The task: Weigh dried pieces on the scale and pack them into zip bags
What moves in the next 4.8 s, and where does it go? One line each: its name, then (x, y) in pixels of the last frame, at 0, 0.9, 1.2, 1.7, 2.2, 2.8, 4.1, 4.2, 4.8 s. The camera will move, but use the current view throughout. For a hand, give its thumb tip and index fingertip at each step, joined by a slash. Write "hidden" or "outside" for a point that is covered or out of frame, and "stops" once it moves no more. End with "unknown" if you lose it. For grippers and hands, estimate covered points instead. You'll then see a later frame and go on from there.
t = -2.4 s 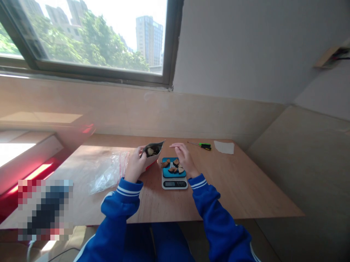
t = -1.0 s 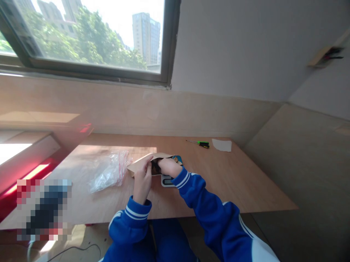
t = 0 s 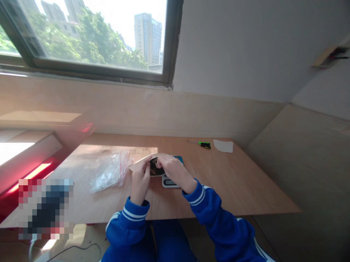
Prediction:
pale lobed dried peel: hidden (178, 174) (177, 177) (164, 173) (151, 175) hidden hidden hidden hidden
right hand: (163, 163)/(158, 168) (185, 175)/(188, 176) (183, 178)/(185, 179) (172, 173)/(171, 177) (157, 172)/(152, 177) (158, 172)/(153, 167) (152, 171)/(151, 171) (152, 171)/(152, 172) (155, 172)/(151, 168)

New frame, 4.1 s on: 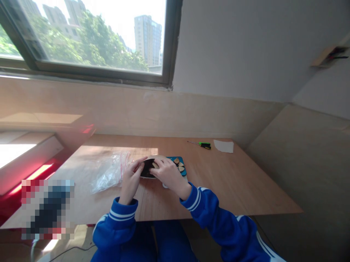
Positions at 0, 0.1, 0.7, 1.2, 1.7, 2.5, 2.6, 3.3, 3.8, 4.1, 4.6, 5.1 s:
brown paper pouch with red label: (149, 167) (149, 167) (150, 167) (150, 167) (149, 165) (147, 161) (143, 157) (140, 152) (142, 152) stops
thin dark dried peel: hidden hidden hidden hidden hidden (175, 159) (175, 163) (171, 168) stops
left hand: (146, 163)/(148, 158) (145, 163)/(147, 158) (146, 164)/(148, 159) (146, 165)/(149, 160) (146, 167)/(149, 160) (139, 154)/(140, 150) (136, 149)/(136, 144) (132, 137)/(133, 134) (134, 137)/(139, 136) (140, 143)/(141, 137) (124, 159)/(118, 152) unknown
right hand: (152, 171)/(152, 172) (153, 171)/(152, 173) (155, 172)/(152, 169) (161, 169)/(159, 171) (150, 170)/(149, 172) (177, 159)/(175, 159) (178, 163)/(176, 162) (180, 175)/(173, 167) (209, 204)/(203, 199) (207, 203)/(201, 197) (204, 202)/(197, 197) (188, 172)/(184, 169)

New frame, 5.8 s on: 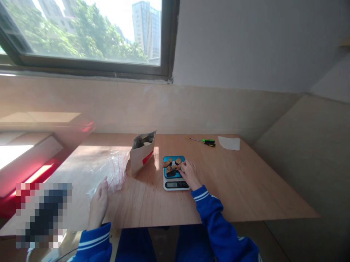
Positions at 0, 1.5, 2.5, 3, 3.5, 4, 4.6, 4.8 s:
brown paper pouch with red label: (142, 153) (142, 153) (142, 153) (142, 153) (142, 153) (143, 156) (149, 163) (149, 164)
clear zip bag: (109, 176) (106, 181) (106, 181) (118, 187) (126, 191) (111, 184) (128, 161) (128, 161)
thin dark dried peel: (176, 167) (210, 186) hidden hidden hidden hidden hidden hidden
left hand: (105, 183)/(108, 177) (97, 187)/(101, 180) (96, 192)/(104, 182) (114, 194)/(117, 185) (120, 194)/(125, 191) (110, 194)/(110, 185) (140, 168)/(139, 161) (135, 167)/(136, 162)
right hand: (180, 170)/(178, 168) (215, 193)/(213, 191) (160, 139)/(157, 135) (167, 175)/(162, 161) (174, 168)/(169, 161) (152, 157)/(145, 154) (148, 175)/(142, 175) (146, 178)/(142, 174)

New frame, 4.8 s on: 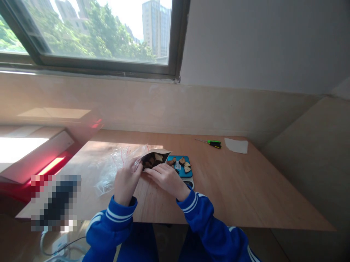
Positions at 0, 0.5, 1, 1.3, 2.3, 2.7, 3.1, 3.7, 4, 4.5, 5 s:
brown paper pouch with red label: (153, 162) (152, 161) (151, 162) (151, 163) (152, 162) (150, 160) (145, 151) (143, 146) stops
clear zip bag: (133, 158) (133, 161) (132, 160) (132, 161) (132, 161) (131, 157) (129, 146) (128, 143) (119, 139) (152, 188) (157, 193)
small dark dried peel: hidden hidden hidden hidden hidden hidden (176, 160) (180, 167) stops
left hand: (139, 163)/(141, 159) (139, 169)/(140, 164) (138, 169)/(138, 164) (138, 169)/(138, 165) (137, 170)/(138, 165) (136, 163)/(138, 159) (131, 143)/(131, 141) (132, 134)/(133, 142) (114, 140)/(118, 137) (147, 218)/(158, 191) (158, 195)/(161, 190)
right hand: (150, 175)/(146, 171) (144, 170)/(141, 170) (140, 171)/(141, 168) (140, 174)/(141, 171) (142, 170)/(139, 170) (141, 171)/(140, 172) (182, 158)/(179, 158) (183, 170)/(180, 169) (198, 175)/(193, 173) (160, 189)/(155, 186) (162, 193)/(154, 192)

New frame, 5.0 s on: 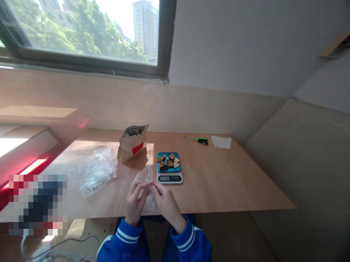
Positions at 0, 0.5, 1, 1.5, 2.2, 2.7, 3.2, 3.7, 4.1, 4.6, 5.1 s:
clear zip bag: (147, 186) (142, 174) (141, 177) (147, 178) (158, 174) (149, 176) (153, 175) (148, 177) stops
pale wedge-shaped dried peel: (177, 164) (177, 164) (175, 164) (173, 164) (163, 166) (148, 173) hidden hidden hidden hidden hidden
round tan dried peel: (172, 156) (172, 156) (172, 156) (172, 156) (172, 157) (173, 157) (154, 166) hidden hidden hidden hidden
curled brown dried peel: (161, 159) (161, 159) (161, 159) (161, 159) (161, 159) (161, 159) (161, 159) (162, 157) (166, 155) (168, 152) hidden
left hand: (148, 188)/(151, 184) (125, 178)/(130, 171) (125, 176)/(128, 171) (132, 176)/(135, 173) (146, 168)/(148, 164) (135, 172)/(137, 169) (140, 171)/(141, 167) (134, 174)/(136, 171) stops
right hand: (151, 186)/(144, 185) (180, 167)/(175, 163) (174, 170)/(170, 163) (176, 165)/(171, 164) (171, 162)/(168, 157) (172, 160)/(168, 156) (162, 161)/(158, 152) (158, 160)/(157, 158) (161, 160)/(163, 156) (166, 155)/(168, 151) (165, 169)/(163, 161)

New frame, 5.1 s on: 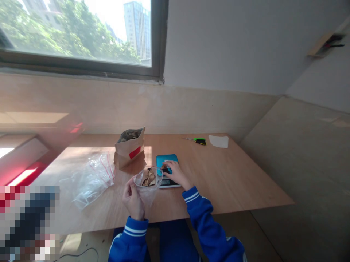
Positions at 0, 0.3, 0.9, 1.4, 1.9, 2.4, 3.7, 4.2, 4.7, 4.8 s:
clear zip bag: (148, 184) (148, 185) (150, 185) (149, 183) (159, 177) (162, 186) (161, 181) (161, 186) (165, 184) (165, 184)
large dark dried peel: (166, 170) (168, 168) (165, 158) (150, 175) hidden hidden hidden hidden hidden hidden
left hand: (133, 180)/(136, 177) (133, 181)/(136, 178) (136, 180)/(138, 177) (135, 180)/(137, 176) (140, 182)/(147, 170) (133, 176)/(149, 169) (137, 173)/(145, 174) (139, 173)/(145, 178) (146, 179)/(147, 179) (145, 179)/(146, 179)
right hand: (165, 173)/(162, 165) (167, 171)/(164, 166) (168, 155)/(166, 155) (159, 170)/(155, 165) (160, 183)/(166, 164) (174, 175)/(173, 171) (188, 169)/(181, 169) (181, 171)/(177, 171) (187, 169)/(181, 168) (187, 169)/(181, 168)

